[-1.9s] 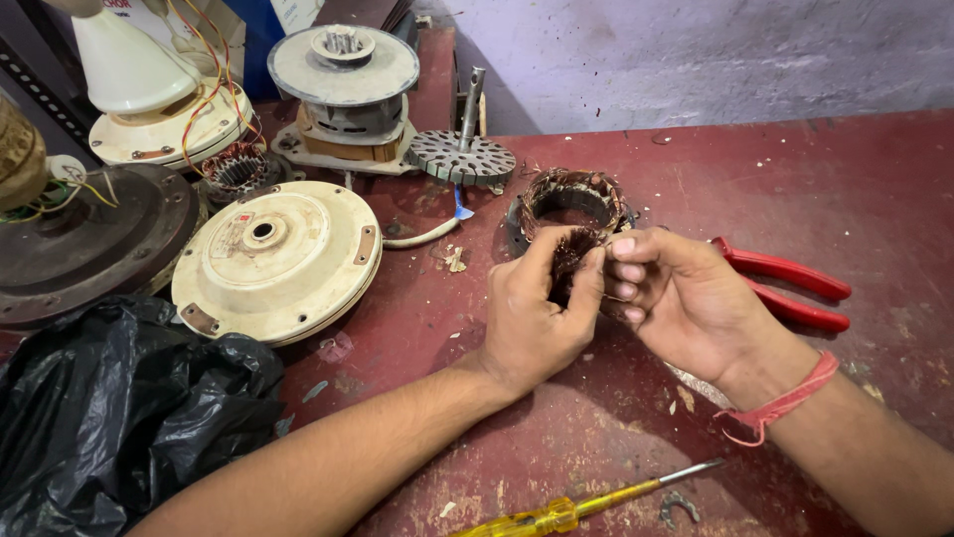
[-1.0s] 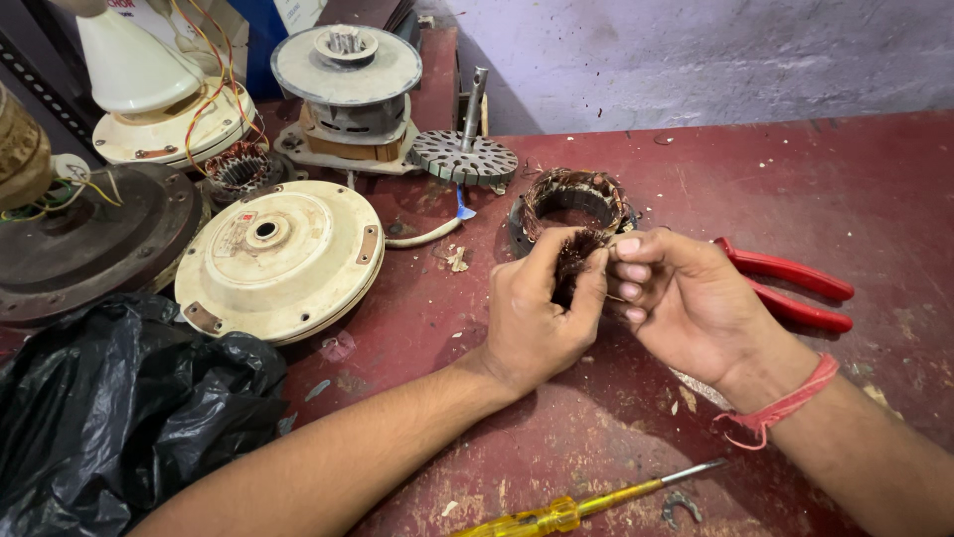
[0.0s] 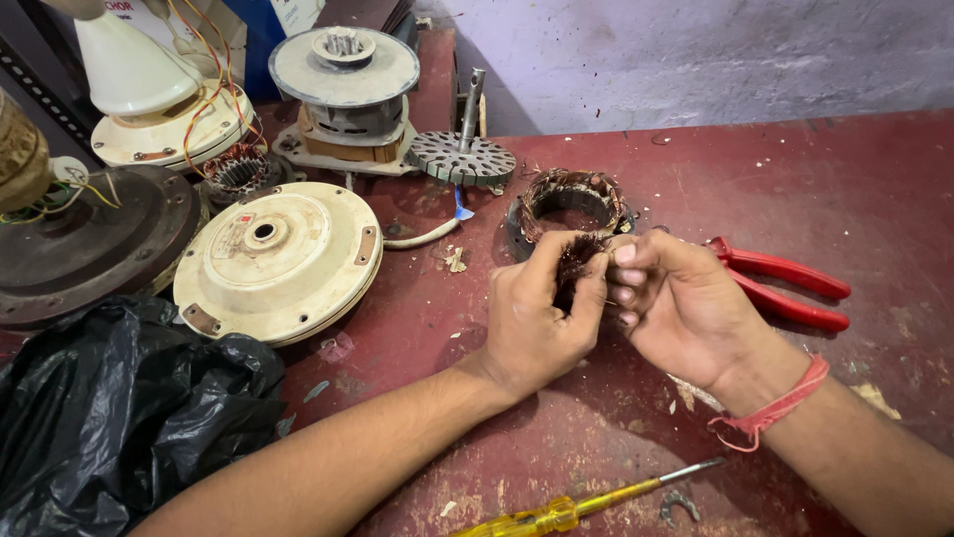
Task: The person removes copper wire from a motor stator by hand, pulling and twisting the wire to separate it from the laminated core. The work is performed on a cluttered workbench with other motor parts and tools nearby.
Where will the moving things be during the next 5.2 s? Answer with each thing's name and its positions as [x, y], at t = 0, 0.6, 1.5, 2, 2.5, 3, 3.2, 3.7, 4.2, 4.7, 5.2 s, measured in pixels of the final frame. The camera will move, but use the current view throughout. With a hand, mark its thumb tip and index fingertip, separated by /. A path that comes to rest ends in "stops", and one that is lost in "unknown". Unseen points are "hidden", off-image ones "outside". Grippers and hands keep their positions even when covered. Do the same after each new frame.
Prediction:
left hand: [598, 270]/[591, 243] [595, 264]/[588, 237] [596, 267]/[587, 239] [597, 264]/[586, 241] [601, 262]/[594, 244] [580, 247]/[585, 237] stops
right hand: [626, 251]/[635, 263] [628, 243]/[637, 262] [630, 247]/[639, 260] [631, 245]/[636, 258] [630, 253]/[623, 258] [624, 260]/[606, 236] [605, 266]/[606, 245] [603, 262]/[613, 254] [607, 257]/[613, 238] [608, 264]/[602, 223] [601, 266]/[601, 254]

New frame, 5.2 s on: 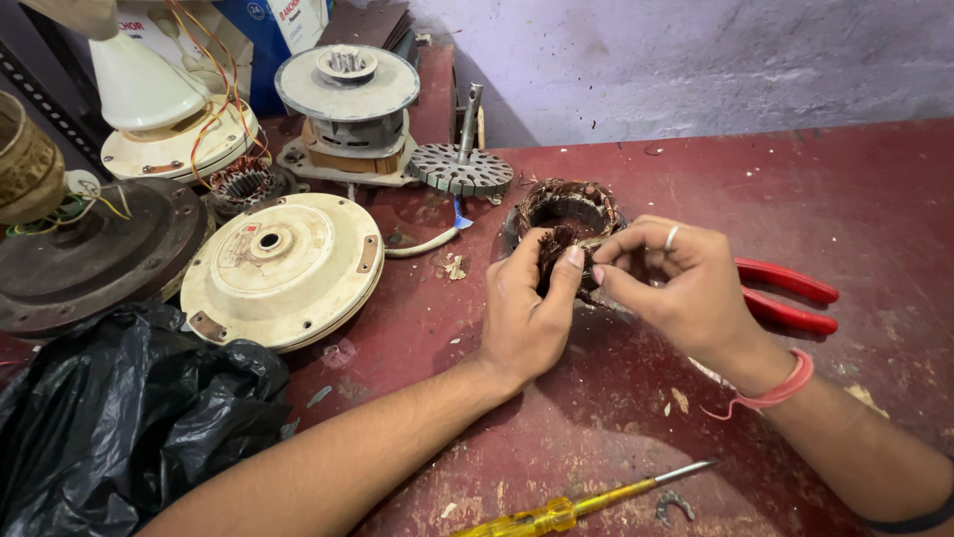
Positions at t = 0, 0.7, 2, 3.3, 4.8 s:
left hand: [577, 249]/[580, 248] [575, 250]/[583, 248] [578, 258]/[583, 253] [577, 251]/[579, 251] [572, 279]/[581, 264]
right hand: [597, 273]/[597, 261] [604, 268]/[600, 233] [610, 271]/[615, 264] [609, 269]/[602, 225] [596, 286]/[607, 278]

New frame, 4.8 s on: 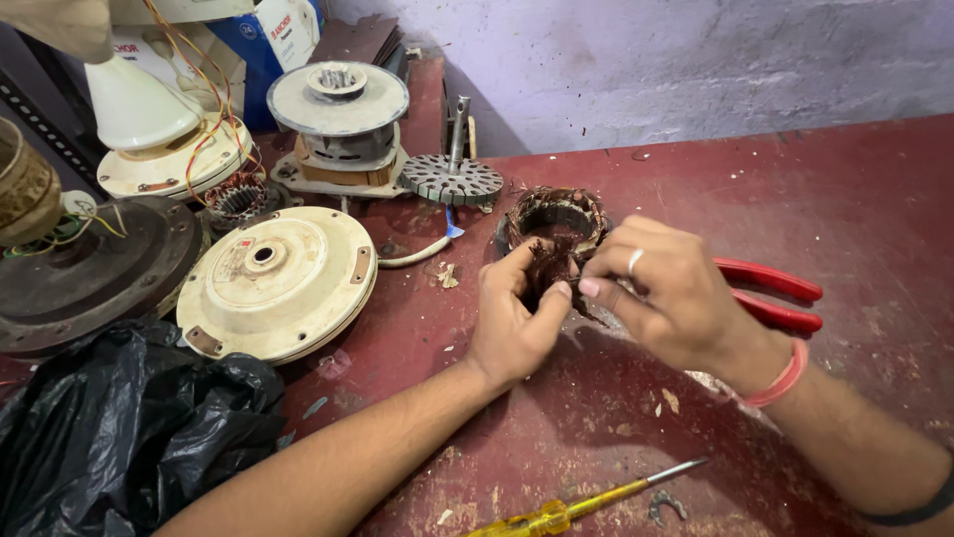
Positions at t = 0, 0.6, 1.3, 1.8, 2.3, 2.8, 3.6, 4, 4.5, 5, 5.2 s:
left hand: [564, 284]/[572, 269] [554, 273]/[563, 260] [570, 284]/[571, 274] [548, 269]/[559, 256] [564, 276]/[568, 274] [551, 265]/[558, 263] [542, 257]/[548, 248] [539, 255]/[545, 253] [545, 262]/[560, 249] [569, 275]/[574, 273] [553, 262]/[557, 264]
right hand: [588, 290]/[598, 282] [602, 277]/[577, 263] [604, 265]/[592, 274] [598, 276]/[568, 259] [594, 273]/[592, 285] [592, 282]/[573, 265] [608, 266]/[596, 237] [576, 299]/[563, 264] [577, 283]/[564, 261] [589, 274]/[592, 292] [611, 265]/[598, 251]

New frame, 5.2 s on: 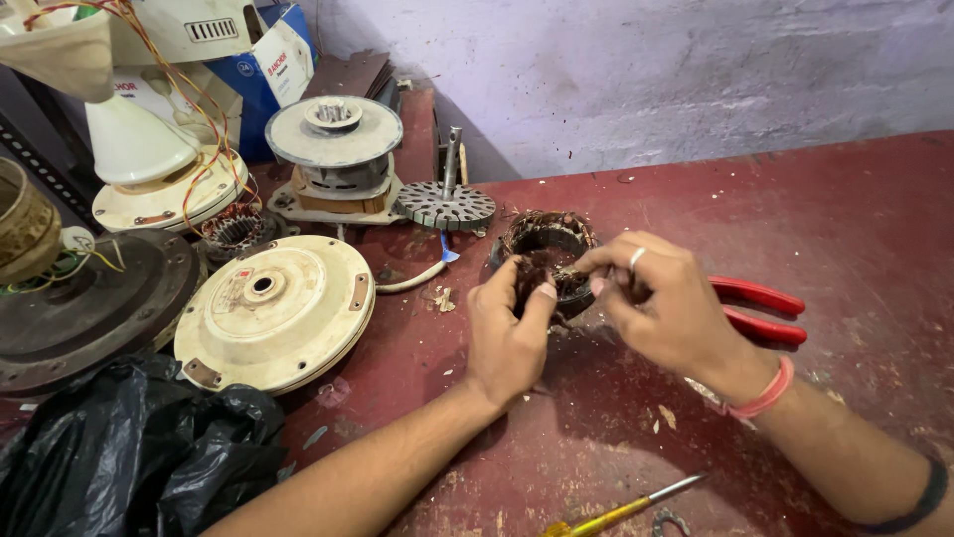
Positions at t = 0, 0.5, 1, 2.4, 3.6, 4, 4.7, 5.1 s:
left hand: [546, 283]/[550, 285] [539, 281]/[551, 276] [557, 290]/[558, 292] [552, 279]/[557, 278] [533, 271]/[539, 262] [512, 256]/[518, 254] [535, 250]/[539, 253] [548, 250]/[553, 253]
right hand: [603, 284]/[589, 271] [567, 320]/[553, 286] [580, 294]/[578, 311] [586, 306]/[586, 296] [577, 301]/[569, 309] [557, 300]/[549, 307] [571, 281]/[570, 260] [574, 282]/[582, 262]

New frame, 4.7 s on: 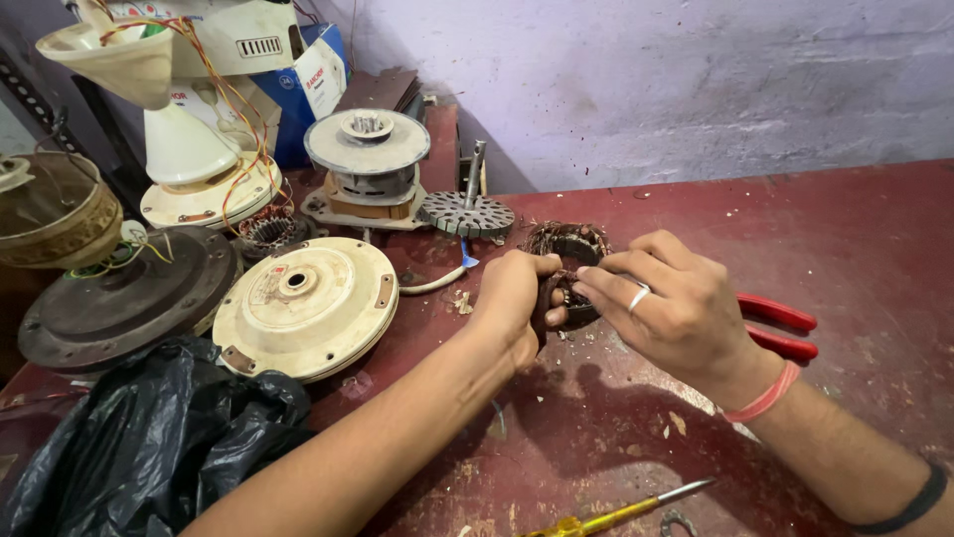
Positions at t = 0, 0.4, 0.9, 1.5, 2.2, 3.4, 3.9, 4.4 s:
left hand: [551, 260]/[555, 263] [563, 260]/[568, 263] [585, 269]/[578, 269] [597, 271]/[588, 272] [573, 264]/[571, 263] [582, 269]/[590, 271] [558, 274]/[577, 269] [568, 292]/[563, 299]
right hand: [586, 290]/[586, 270] [588, 291]/[597, 272] [595, 291]/[599, 277] [616, 282]/[610, 284] [602, 299]/[601, 276] [600, 304]/[603, 294] [580, 308]/[585, 285] [589, 295]/[580, 294]

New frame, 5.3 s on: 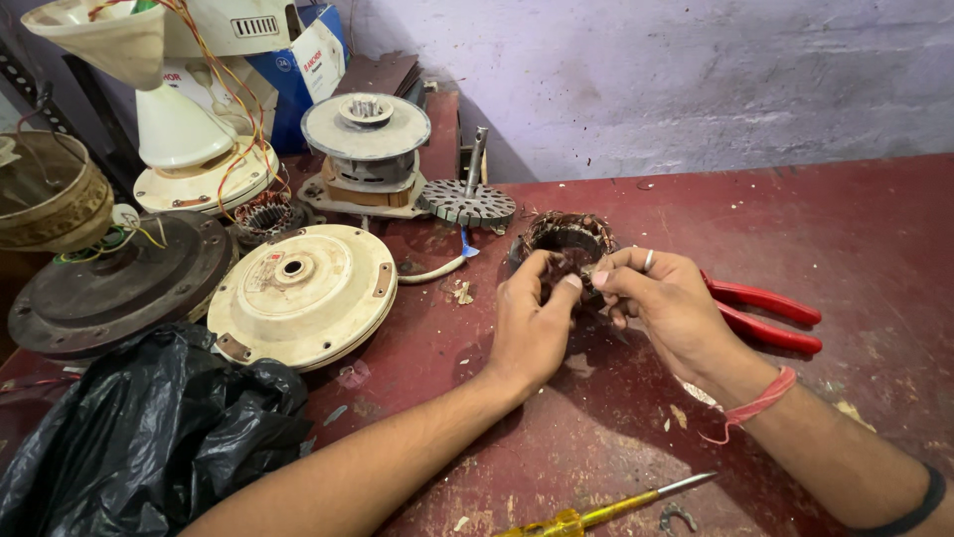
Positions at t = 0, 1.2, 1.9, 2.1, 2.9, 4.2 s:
left hand: [575, 276]/[577, 282] [568, 272]/[558, 259] [562, 261]/[555, 248] [567, 260]/[558, 247] [563, 259]/[554, 249] [574, 279]/[577, 282]
right hand: [602, 278]/[598, 280] [600, 286]/[590, 257] [604, 281]/[595, 259] [596, 285]/[590, 248] [592, 290]/[588, 251] [599, 286]/[595, 292]

